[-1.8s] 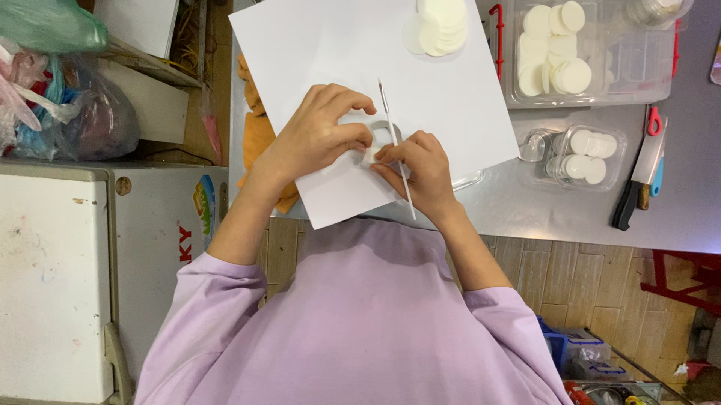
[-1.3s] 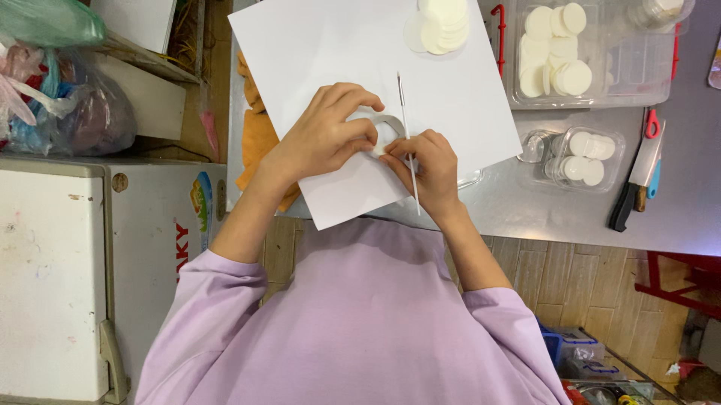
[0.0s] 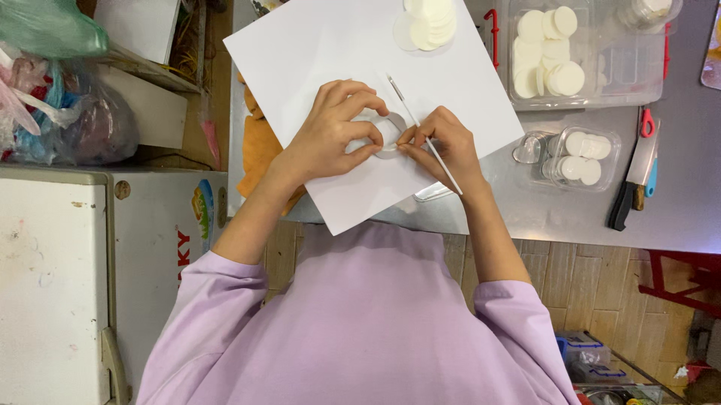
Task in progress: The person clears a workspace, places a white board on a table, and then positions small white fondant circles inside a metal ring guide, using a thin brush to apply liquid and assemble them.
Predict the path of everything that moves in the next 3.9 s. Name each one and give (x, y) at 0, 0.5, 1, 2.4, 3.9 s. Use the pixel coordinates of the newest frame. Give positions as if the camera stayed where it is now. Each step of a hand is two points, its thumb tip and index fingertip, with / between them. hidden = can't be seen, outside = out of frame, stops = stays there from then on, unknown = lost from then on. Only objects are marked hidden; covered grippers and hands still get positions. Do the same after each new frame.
thin white brush: (425, 135) (420, 137) (414, 142) (425, 126) (416, 101)
right hand: (403, 145)/(418, 144) (398, 154)/(414, 149) (394, 156)/(407, 153) (406, 142)/(420, 137) (391, 115)/(409, 110)

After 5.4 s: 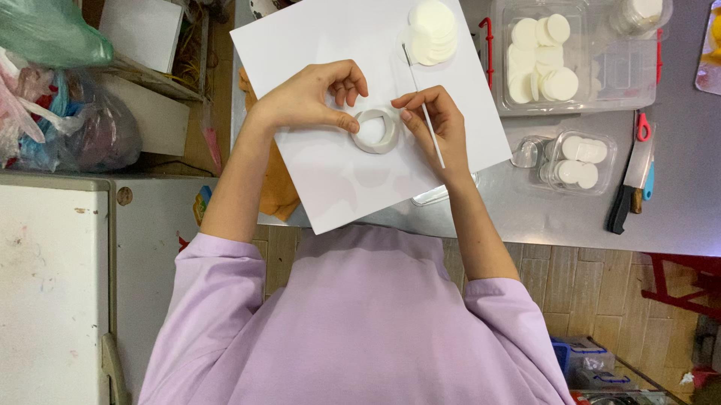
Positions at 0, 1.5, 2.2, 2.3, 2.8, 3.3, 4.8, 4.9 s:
thin white brush: (424, 106) (580, 177) (572, 202) (577, 212) (537, 157) (492, 181) (407, 162) (406, 162)
white square board: (371, 94) (392, 97) (374, 96) stops
metal ring guide: (374, 129) (360, 150) (356, 150) (356, 150) (356, 150) (366, 149) (361, 142) (361, 142)
white fondant circle: (407, 46) (407, 46) (410, 57) (406, 58) (464, 133) (456, 154) (359, 165) (359, 166)
left hand: (359, 139)/(363, 97) (411, 156)/(414, 108) (427, 84)/(416, 37) (427, 84)/(416, 42) (483, 159)/(477, 108) (366, 175)/(355, 159) (338, 161)/(327, 169) (338, 159)/(327, 169)
right hand: (403, 112)/(411, 108) (568, 166)/(567, 160) (565, 179)/(568, 177) (578, 181)/(572, 172) (504, 161)/(506, 123) (464, 153)/(478, 152) (369, 154)/(400, 158) (369, 152)/(401, 158)

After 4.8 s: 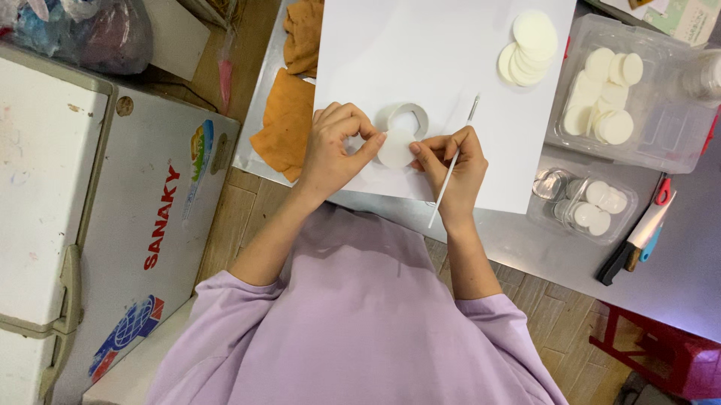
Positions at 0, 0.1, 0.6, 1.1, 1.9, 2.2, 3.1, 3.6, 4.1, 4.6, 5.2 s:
thin white brush: (454, 161) (453, 161) (455, 157) (453, 157) (454, 154) (462, 153) (451, 146) (508, 176) (498, 184) (503, 171) (497, 162)
white fondant circle: (397, 149) (396, 149) (399, 145) (398, 146) (401, 146) (408, 147) (411, 148) (417, 150) stops
left hand: (384, 138)/(368, 144) (384, 137)/(368, 144) (387, 134)/(371, 143) (386, 134)/(372, 143) (389, 135)/(375, 134) (402, 145)/(395, 139) (412, 143)/(397, 140) (408, 147)/(400, 146) (409, 149)/(401, 146) (412, 158)/(403, 155) (416, 159)/(404, 159)
right hand: (416, 141)/(448, 155) (417, 139)/(449, 155) (420, 135)/(451, 149) (417, 138)/(447, 152) (416, 138)/(446, 150) (418, 142)/(448, 150) (420, 145)/(443, 151) (496, 159)/(469, 141) (461, 158)/(448, 152) (468, 163)/(445, 159) (452, 157)/(432, 156)

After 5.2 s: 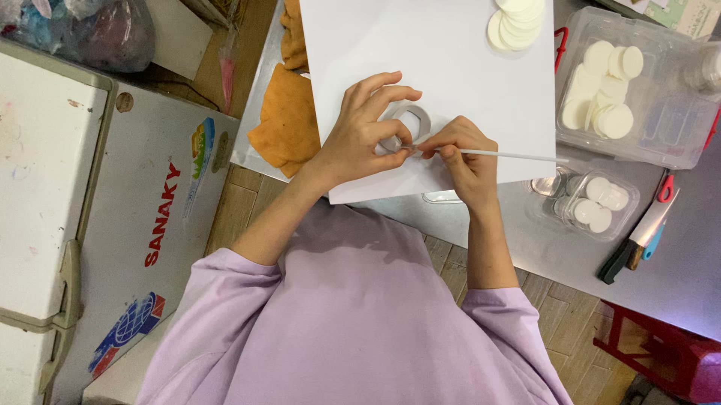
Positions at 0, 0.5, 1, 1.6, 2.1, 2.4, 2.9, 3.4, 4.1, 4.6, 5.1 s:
thin white brush: (489, 153) (512, 145) (446, 146) (447, 154) (449, 144) (448, 148) (452, 148) (445, 154) (554, 50) (528, 13) (574, 44)
white fondant circle: hidden hidden hidden hidden hidden hidden hidden hidden (526, 12) (523, 18) (516, 46)
left hand: (409, 151)/(397, 151) (412, 153)/(399, 149) (410, 154)/(402, 145) (409, 147)/(399, 141) (415, 123)/(419, 107) (416, 134)/(429, 110) (419, 143)/(438, 119) (427, 120)/(450, 78) (419, 151)/(406, 134) (399, 170)/(389, 158) (384, 146)/(379, 141)
right hand: (443, 147)/(424, 148) (470, 129)/(447, 138) (430, 146)/(436, 147) (424, 150)/(440, 147) (422, 143)/(439, 142) (423, 147)/(439, 147) (425, 149)/(442, 150) (421, 150)/(441, 152) (553, 28)/(584, 25) (508, 7)/outside (528, 38)/(579, 36)

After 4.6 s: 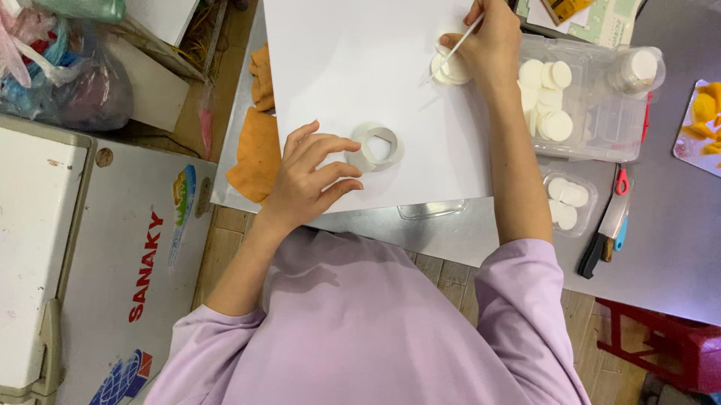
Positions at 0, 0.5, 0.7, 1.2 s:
thin white brush: (460, 43) (497, 64) (447, 144) (428, 154)
white fondant circle: (455, 47) (449, 70) (400, 162) (374, 164)
left hand: (362, 186)/(352, 176) (346, 167)/(341, 162) (363, 166)/(356, 157) (361, 160)/(349, 169)
right hand: (443, 39)/(477, 23) (459, 62)/(499, 57) (412, 151)/(446, 132) (392, 155)/(425, 148)

